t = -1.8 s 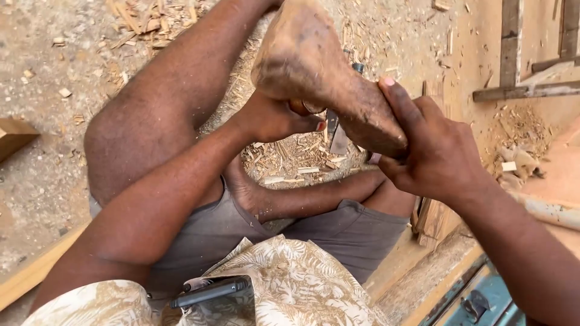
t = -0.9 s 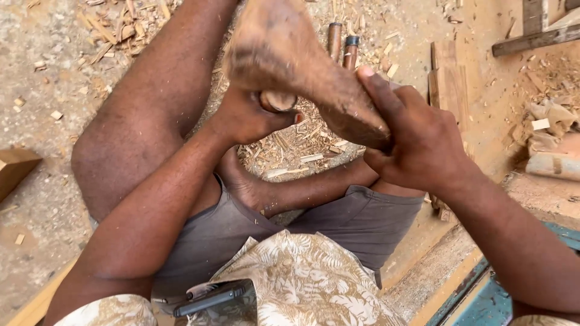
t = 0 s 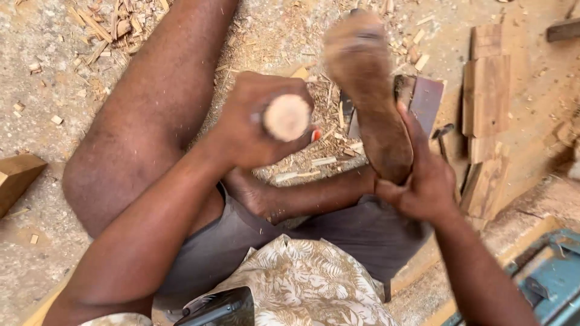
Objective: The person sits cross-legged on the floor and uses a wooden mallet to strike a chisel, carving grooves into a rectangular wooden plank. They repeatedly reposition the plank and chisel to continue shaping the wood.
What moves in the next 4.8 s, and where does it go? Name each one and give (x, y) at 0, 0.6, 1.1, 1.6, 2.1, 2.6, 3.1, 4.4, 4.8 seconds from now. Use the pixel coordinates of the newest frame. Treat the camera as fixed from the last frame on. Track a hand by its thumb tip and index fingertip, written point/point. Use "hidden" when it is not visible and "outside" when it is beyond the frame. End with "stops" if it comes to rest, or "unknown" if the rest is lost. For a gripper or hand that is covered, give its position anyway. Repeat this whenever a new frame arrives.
wooden mallet: (376, 113) (352, 172) (352, 188) stops
narrow chisel with wooden handle and red collar: (286, 118) (292, 58) hidden hidden (110, 69) outside outside outside outside
left hand: (322, 131)/(308, 118) (324, 81)/(308, 68) (321, 155)/(329, 136) (297, 145)/(311, 115) (310, 152)/(314, 120) (308, 20)/outside (278, 1)/outside (244, 22)/outside (246, 1)/outside
right hand: (385, 182)/(410, 113) (349, 176)/(351, 142) (394, 176)/(398, 138) (180, 190)/(187, 164) (212, 147)/(219, 130) (300, 92)/(299, 81) (338, 34)/(336, 21) (366, 58)/(366, 52) (322, 26)/(328, 14)

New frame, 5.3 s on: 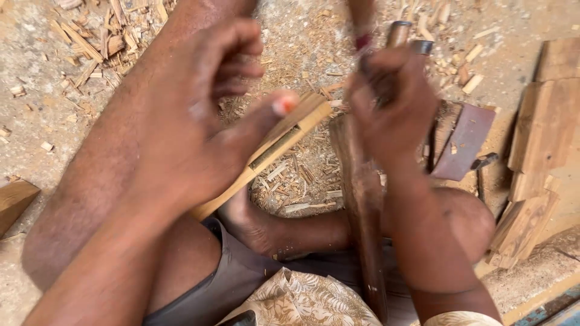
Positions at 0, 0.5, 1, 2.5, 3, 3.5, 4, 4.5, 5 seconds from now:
wooden mallet: (362, 204) (362, 204) (362, 204) outside (550, 199) (409, 132) (411, 126) outside (373, 139)
narrow chisel with wooden handle and red collar: hidden (282, 253) (273, 317) hidden hidden hidden hidden hidden hidden
left hand: (297, 98)/(267, 26) (338, 276)/(328, 171) (342, 294)/(326, 250) (348, 304)/(353, 269) (347, 311)/(354, 285) (368, 292)/(378, 255) (321, 298)/(322, 267) (330, 296)/(327, 272) outside/(314, 314)
right hand: (358, 72)/(367, 63) (342, 208)/(340, 191) (371, 225)/(375, 207) outside outside outside outside outside outside

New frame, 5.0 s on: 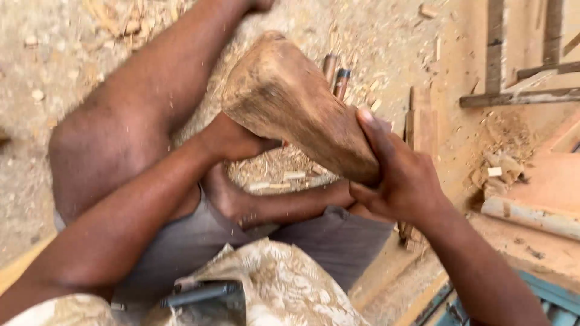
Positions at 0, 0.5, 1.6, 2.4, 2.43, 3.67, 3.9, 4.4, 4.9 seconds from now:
wooden mallet: (313, 118) (380, 102) (337, 67) (306, 109) (308, 99) (342, 137) (315, 180) (299, 168) (302, 187)
narrow chisel with wooden handle and red collar: (279, 116) (279, 118) (281, 90) hidden hidden (255, 104) (204, 22) (215, 40) (248, 104)
left hand: (288, 140)/(292, 99) (298, 143)/(297, 121) (289, 98)/(288, 78) (285, 130)/(287, 108) (285, 130)/(285, 109) (286, 116)/(277, 102) (273, 37)/(260, 15) (279, 58)/(261, 45) (278, 113)/(269, 97)
right hand: (357, 184)/(373, 124) (356, 170)/(372, 109) (325, 122)/(353, 68) (351, 170)/(359, 98) (349, 168)/(366, 94) (337, 198)/(361, 137) (313, 209)/(320, 183) (295, 191)/(304, 155) (311, 174)/(318, 147)

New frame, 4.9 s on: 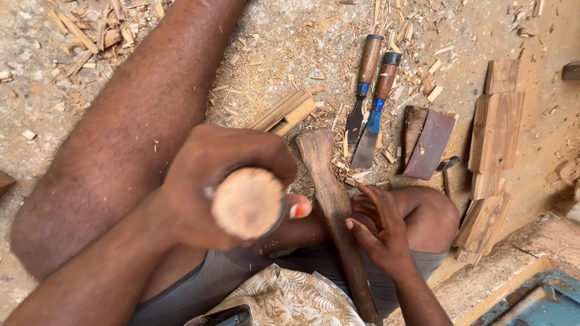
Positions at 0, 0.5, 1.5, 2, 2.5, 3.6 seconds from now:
narrow chisel with wooden handle and red collar: (247, 203) (352, 221) (417, 224) (405, 201) (314, 131) (310, 106)
long wooden plank with carved slots: (283, 116) (283, 116) (172, 156) (183, 182) outside outside
left hand: (295, 212)/(280, 190) outside/(342, 230) (84, 237)/(78, 230) (94, 252)/(89, 247) (3, 215)/outside (304, 80)/(311, 23)
right hand: (349, 221)/(360, 185) (312, 231)/(306, 209) (368, 248)/(362, 238) (359, 231)/(353, 217) (295, 175)/(285, 169) (335, 179)/(340, 162)

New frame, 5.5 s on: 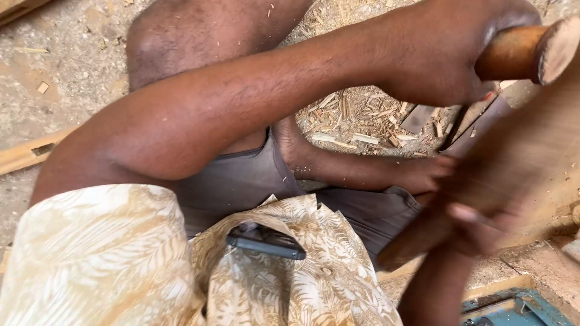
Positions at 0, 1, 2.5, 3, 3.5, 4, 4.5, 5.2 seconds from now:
wooden mallet: (489, 177) (516, 115) (524, 78) (439, 105) (448, 97) outside outside outside
narrow chisel with wooden handle and red collar: (517, 54) (420, 67) (407, 34) outside (431, 13) (459, 49) (452, 69) (429, 49)
left hand: (493, 96)/(536, 33) (426, 107)/(458, 69) (415, 79)/(425, 50) outside (460, 47)/(449, 18) (452, 85)/(486, 62) (440, 100)/(472, 71) (413, 87)/(439, 62)
right hand: (463, 200)/(507, 156) (475, 191)/(579, 137) (472, 158)/outside (403, 151)/(451, 104) (406, 146)/(460, 96) (525, 138)/outside (517, 161)/outside (527, 160)/outside

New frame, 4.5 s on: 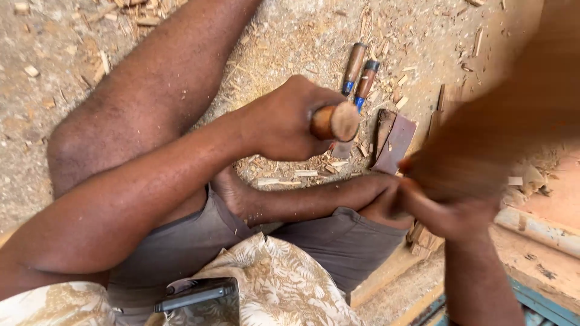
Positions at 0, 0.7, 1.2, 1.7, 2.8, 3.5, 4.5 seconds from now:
wooden mallet: (489, 131) (504, 117) (418, 110) (383, 104) (493, 77) (351, 92) (309, 190)
narrow chisel with wooden handle and red collar: (333, 122) (312, 111) (309, 96) (299, 65) (294, 95) (293, 121) hidden
left hand: (332, 147)/(347, 121) (311, 140)/(323, 119) (323, 126)/(324, 101) (339, 86)/(333, 56) (315, 132)/(312, 95) (317, 145)/(323, 99) (241, 151)/(238, 106)
right hand: (401, 178)/(445, 124) (401, 178)/(444, 125) (383, 178)/(444, 110) (355, 161)/(400, 100) (390, 137)/(440, 45) (377, 167)/(392, 92) (332, 133)/(334, 117)

